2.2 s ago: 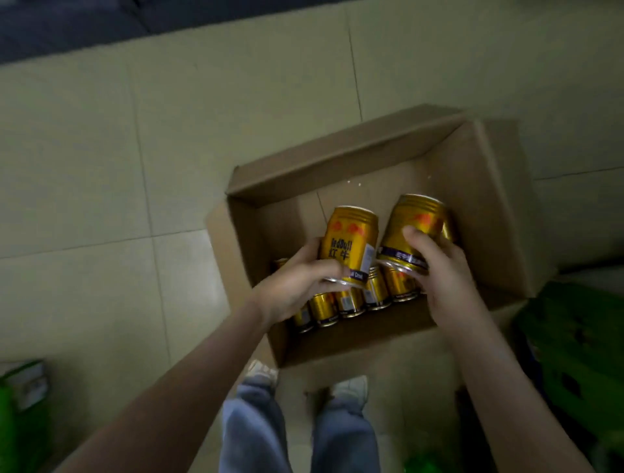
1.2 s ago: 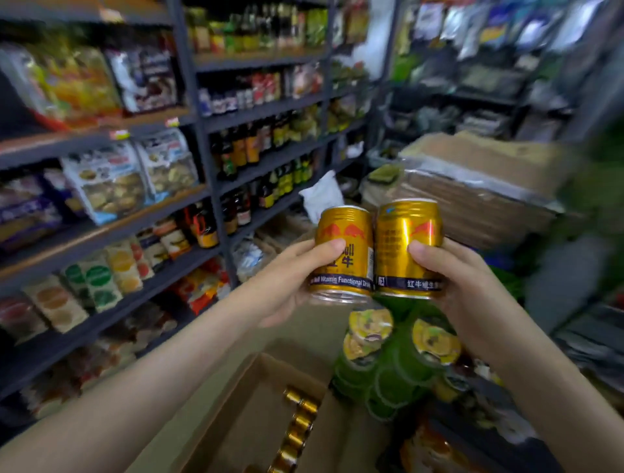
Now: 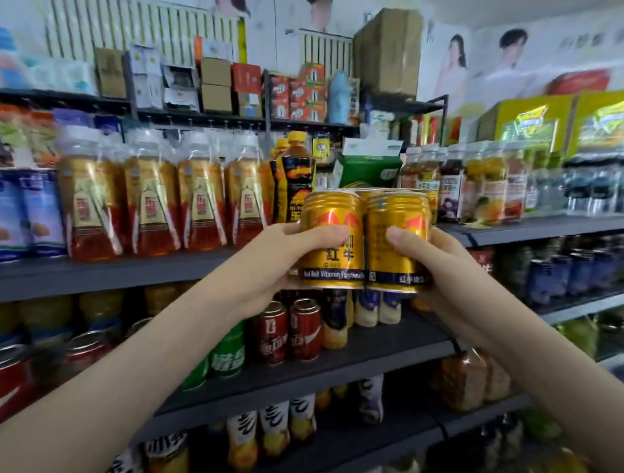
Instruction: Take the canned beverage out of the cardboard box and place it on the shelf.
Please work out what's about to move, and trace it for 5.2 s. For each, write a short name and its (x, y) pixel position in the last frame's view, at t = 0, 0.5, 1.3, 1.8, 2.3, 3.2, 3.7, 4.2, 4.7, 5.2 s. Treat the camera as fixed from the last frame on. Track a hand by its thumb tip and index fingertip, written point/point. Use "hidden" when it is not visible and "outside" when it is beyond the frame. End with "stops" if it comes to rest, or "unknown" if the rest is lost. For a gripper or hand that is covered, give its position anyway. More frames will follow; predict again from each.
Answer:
gold Red Bull can: (331, 240) (427, 212) (357, 143) (340, 150) (339, 146) (342, 153) (329, 164) (316, 171) (324, 171) (322, 172)
gold Red Bull can: (398, 241) (548, 200) (399, 155) (353, 166) (342, 168) (347, 171) (347, 171) (347, 171) (336, 172) (346, 170)
left hand: (347, 238)/(349, 238) (459, 206)/(428, 199) (374, 148)/(360, 134) (359, 149)/(338, 139) (357, 144)/(339, 136) (357, 153)/(344, 144) (346, 140)/(342, 116) (326, 160)/(314, 153) (310, 175)/(328, 140) (310, 175)/(327, 143)
right hand: (389, 237)/(374, 222) (525, 200)/(490, 183) (382, 158)/(380, 151) (335, 169)/(334, 164) (324, 169)/(329, 164) (348, 127)/(333, 117) (325, 151)/(318, 145) (311, 158)/(313, 162) (324, 168)/(323, 162) (335, 163)/(331, 156)

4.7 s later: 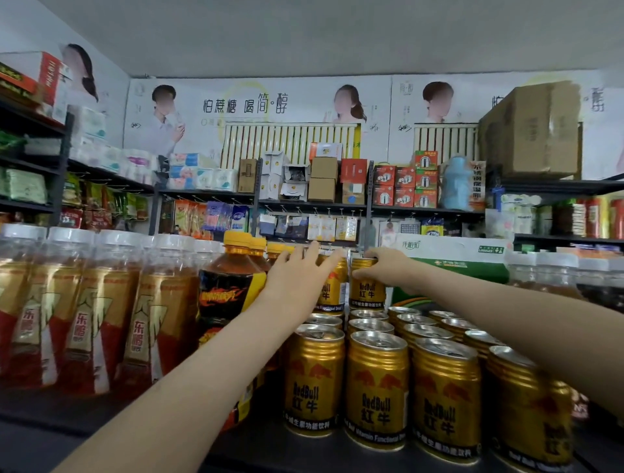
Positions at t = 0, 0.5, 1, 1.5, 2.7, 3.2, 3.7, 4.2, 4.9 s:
left hand: (309, 286)/(343, 237) (313, 286)/(344, 241) (323, 282)/(346, 240) (350, 307)/(348, 259) unknown
right hand: (350, 274)/(358, 264) (357, 272)/(361, 257) (364, 279)/(371, 241) (371, 290)/(369, 242) unknown

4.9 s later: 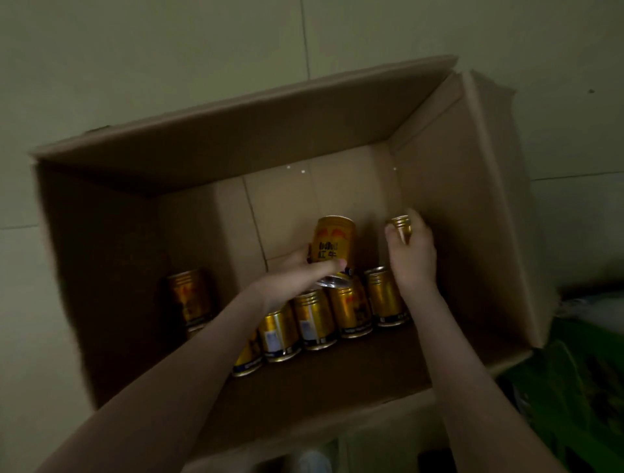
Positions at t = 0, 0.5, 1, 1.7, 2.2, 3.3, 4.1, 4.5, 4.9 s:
gold Red Bull can: (332, 250) (286, 257) hidden hidden hidden hidden hidden hidden hidden
gold Red Bull can: (401, 232) (355, 250) hidden hidden hidden hidden hidden hidden hidden
left hand: (351, 265)/(335, 252) (303, 272)/(283, 258) unknown
right hand: (387, 225)/(407, 210) (347, 269)/(354, 228) unknown

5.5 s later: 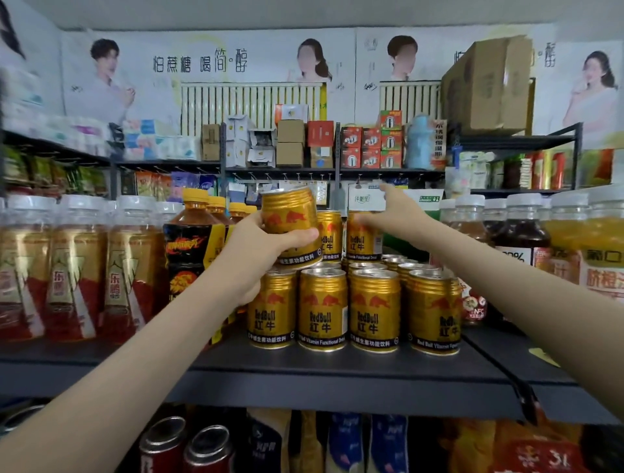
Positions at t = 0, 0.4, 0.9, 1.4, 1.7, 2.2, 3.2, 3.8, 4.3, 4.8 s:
gold Red Bull can: (292, 227) (357, 217) (401, 233) (397, 235) (395, 234) (384, 237) hidden hidden hidden hidden
left hand: (325, 233)/(301, 210) (383, 222)/(366, 202) (362, 239)/(372, 201) (377, 239)/(382, 202) (370, 246)/(379, 200) (352, 216)/(350, 184) unknown
right hand: (350, 216)/(376, 188) (356, 208)/(356, 184) (388, 225)/(405, 210) (387, 242)/(400, 201) (395, 251)/(390, 204) (375, 219)/(377, 177) unknown

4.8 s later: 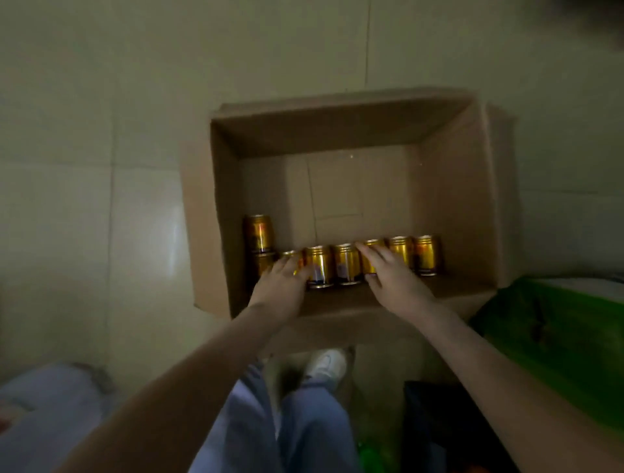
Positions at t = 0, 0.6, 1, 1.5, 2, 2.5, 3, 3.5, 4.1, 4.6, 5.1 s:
gold Red Bull can: (347, 263) (347, 263) (343, 257) (351, 230) (333, 216) (311, 224) (314, 176) hidden hidden hidden hidden
gold Red Bull can: (373, 256) (373, 256) (373, 256) (373, 256) (373, 256) (357, 235) (406, 196) hidden hidden hidden hidden
left hand: (299, 282)/(313, 255) (321, 281)/(337, 240) (330, 257)/(328, 230) (354, 246)/(337, 212) (344, 218)/(332, 212) (318, 225)/(310, 219) (323, 177)/(316, 171) unknown
right hand: (367, 272)/(356, 237) (340, 278)/(333, 230) (344, 276)/(332, 234) (358, 271)/(349, 240) (362, 274)/(363, 212) (348, 244)/(346, 211) (386, 189)/(427, 132) unknown

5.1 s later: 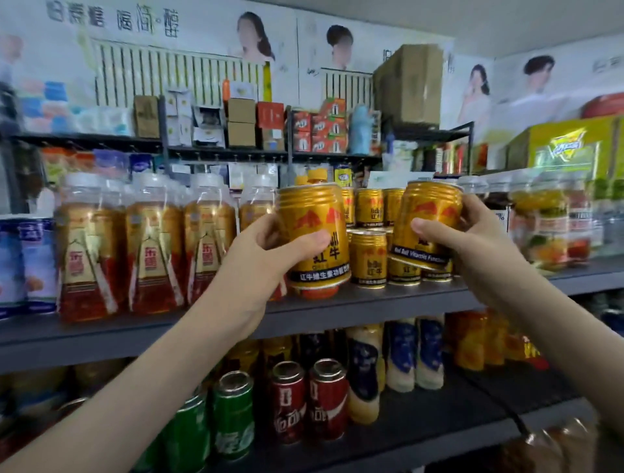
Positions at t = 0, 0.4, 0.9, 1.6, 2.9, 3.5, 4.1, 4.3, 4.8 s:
gold Red Bull can: (314, 235) (418, 202) (397, 201) (398, 201) (353, 209) (393, 229) hidden hidden hidden
gold Red Bull can: (426, 224) (453, 200) (382, 208) (377, 213) (377, 213) (377, 213) hidden hidden hidden
left hand: (334, 240)/(316, 217) (427, 208)/(392, 189) (400, 206)/(370, 188) (396, 208)/(380, 189) (335, 230)/(326, 193) (334, 338)/(306, 298) unknown
right hand: (411, 227)/(423, 194) (447, 204)/(447, 180) (378, 215)/(380, 189) (393, 198)/(373, 173) (346, 222)/(343, 176) (342, 324)/(333, 281) unknown

